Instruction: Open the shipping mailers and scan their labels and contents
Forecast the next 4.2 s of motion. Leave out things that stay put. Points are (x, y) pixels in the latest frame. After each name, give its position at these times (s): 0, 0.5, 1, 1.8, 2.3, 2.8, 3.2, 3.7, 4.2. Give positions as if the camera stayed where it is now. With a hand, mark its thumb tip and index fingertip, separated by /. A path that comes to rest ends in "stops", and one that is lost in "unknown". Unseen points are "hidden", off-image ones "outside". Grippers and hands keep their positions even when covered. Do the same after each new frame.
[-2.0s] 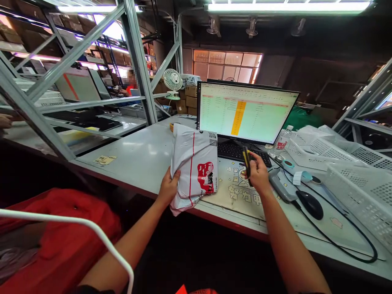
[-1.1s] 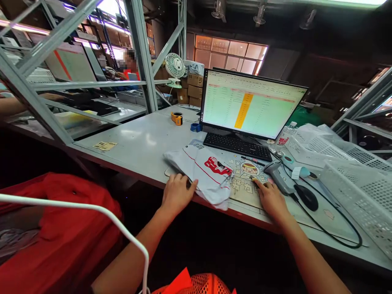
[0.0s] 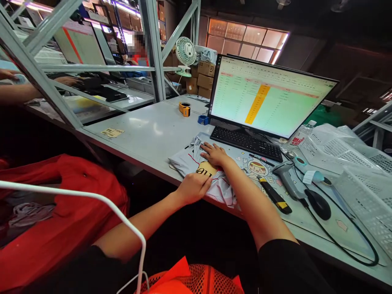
white plastic mailer with red print: (206, 173) (204, 185) (218, 184) (210, 180) (214, 178) (213, 181) (211, 181) (211, 179) (208, 180)
black and yellow utility knife: (274, 195) (274, 195) (271, 192) (229, 171) (278, 188) (281, 197) stops
yellow padded mailer: (206, 170) (208, 187) (210, 175) (209, 180) (221, 178) (219, 178) (212, 179) (208, 182) (198, 186)
left hand: (212, 180)/(206, 187) (212, 205)/(210, 204) (204, 184)/(206, 164) (205, 199)/(209, 197) (217, 181)/(215, 172) (219, 177)/(216, 179) (223, 196)/(212, 201) (191, 192)/(186, 201) (227, 221)/(216, 202)
right hand: (200, 154)/(200, 146) (211, 147)/(210, 148) (272, 194)/(274, 185) (225, 172)/(229, 177) (278, 189)/(279, 184) (226, 172)/(218, 160) (210, 165)/(213, 157) (221, 157)/(223, 159) (222, 167)/(222, 160)

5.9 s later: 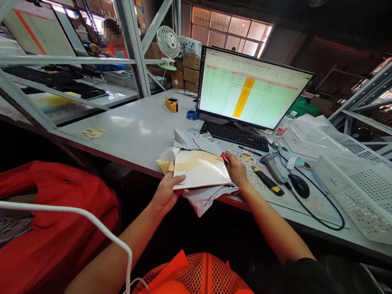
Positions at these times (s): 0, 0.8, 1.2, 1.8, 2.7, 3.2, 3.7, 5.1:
white plastic mailer with red print: (205, 176) (231, 167) (230, 171) (228, 176) hidden hidden hidden hidden
yellow padded mailer: (196, 170) (227, 156) (225, 162) (225, 165) hidden hidden hidden hidden
flat white and beige product pack: (201, 169) (165, 163) (162, 144) (161, 148) (161, 148) (161, 148) (161, 148) (226, 176)
yellow beauty pouch: hidden (184, 196) (169, 158) (165, 155) stops
small bottle with white cap: hidden hidden hidden hidden (198, 148) (203, 148) (234, 153) (205, 143)
left hand: (188, 173)/(187, 167) (132, 177)/(143, 157) (151, 146)/(146, 144) (223, 165)/(226, 166) (199, 151)/(193, 152) (203, 151)/(201, 152) (228, 165)/(223, 155) (205, 164)/(198, 148)
right hand: (227, 162)/(223, 152) (254, 146)/(249, 140) (254, 153)/(249, 147) (256, 155)/(253, 147) unknown

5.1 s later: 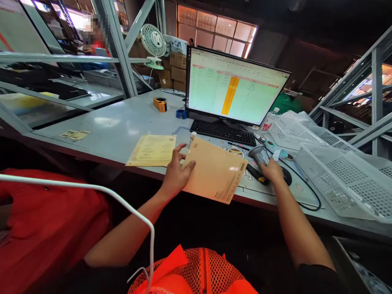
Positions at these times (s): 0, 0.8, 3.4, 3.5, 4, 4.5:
flat white and beige product pack: (214, 170) (209, 177) hidden hidden hidden hidden
yellow beauty pouch: (153, 151) (153, 151) (153, 151) (153, 151) (137, 156) (178, 162)
grey barcode scanner: (262, 158) (257, 164) (259, 162) stops
left hand: (194, 161)/(186, 146) (194, 164)/(188, 153) (158, 178)/(153, 150) (164, 178)/(161, 151) (122, 160)/(125, 153) (160, 153)/(162, 153)
right hand: (261, 163)/(269, 159) (260, 172)/(265, 176) (275, 160)/(275, 157) (277, 163)/(277, 159) (275, 164)/(276, 160) (275, 165)/(274, 161)

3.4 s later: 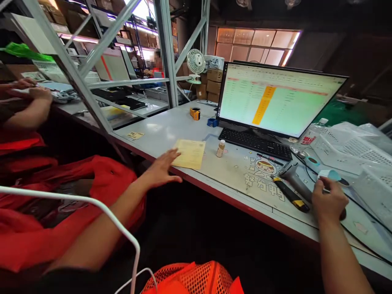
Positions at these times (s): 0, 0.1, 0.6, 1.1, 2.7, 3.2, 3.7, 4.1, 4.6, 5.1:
yellow beauty pouch: (189, 154) (186, 153) (176, 155) (207, 166) (245, 182) stops
small bottle with white cap: (221, 149) (221, 149) (221, 149) hidden (241, 149) (237, 149) (233, 148) stops
grey barcode scanner: (296, 180) (296, 180) (296, 180) (296, 180) (279, 164) (267, 155) (276, 159) (284, 174) stops
black computer mouse: (340, 212) (340, 212) (340, 212) (340, 212) (340, 212) (340, 212) (340, 212) (340, 212) (326, 197) (327, 198)
left hand: (187, 178)/(186, 152) (192, 179)/(192, 153) (163, 158)/(166, 152) (192, 155)/(193, 155) (247, 145)/(243, 146) (239, 150)/(240, 146) (236, 152)/(238, 146) (235, 140)/(235, 145) (227, 134)/(225, 131) (230, 140)/(228, 133)
right hand: (320, 182)/(320, 177) (323, 185)/(323, 180) (320, 186)/(321, 181) (320, 187)/(319, 182) (281, 171)/(283, 176) (267, 163)/(265, 164) (273, 166)/(275, 162) (291, 173)/(295, 167) (319, 194)/(322, 185) (324, 196)/(324, 189)

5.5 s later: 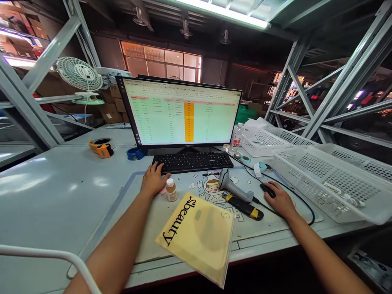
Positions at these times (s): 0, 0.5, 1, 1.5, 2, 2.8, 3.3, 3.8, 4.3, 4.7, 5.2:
left hand: (168, 172)/(162, 164) (168, 172)/(162, 164) (168, 173)/(162, 164) (168, 172)/(162, 164) (168, 173)/(162, 165) (172, 175)/(167, 165) (174, 176)/(168, 166) (175, 175)/(170, 165) (175, 175)/(170, 165) (176, 175)/(170, 165) (179, 174)/(173, 166)

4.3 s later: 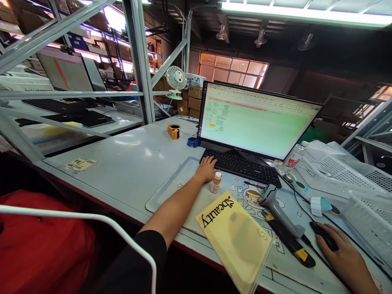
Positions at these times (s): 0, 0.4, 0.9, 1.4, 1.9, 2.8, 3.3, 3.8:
black computer mouse: (324, 236) (324, 236) (325, 237) (328, 239) (326, 236) (324, 234) (325, 234) (361, 261)
right hand: (317, 234)/(316, 224) (318, 235)/(318, 223) (320, 237)/(319, 225) (321, 238)/(319, 226) (320, 235)/(319, 225) (318, 233)/(318, 222) (319, 233)/(319, 222) (282, 197)/(283, 184)

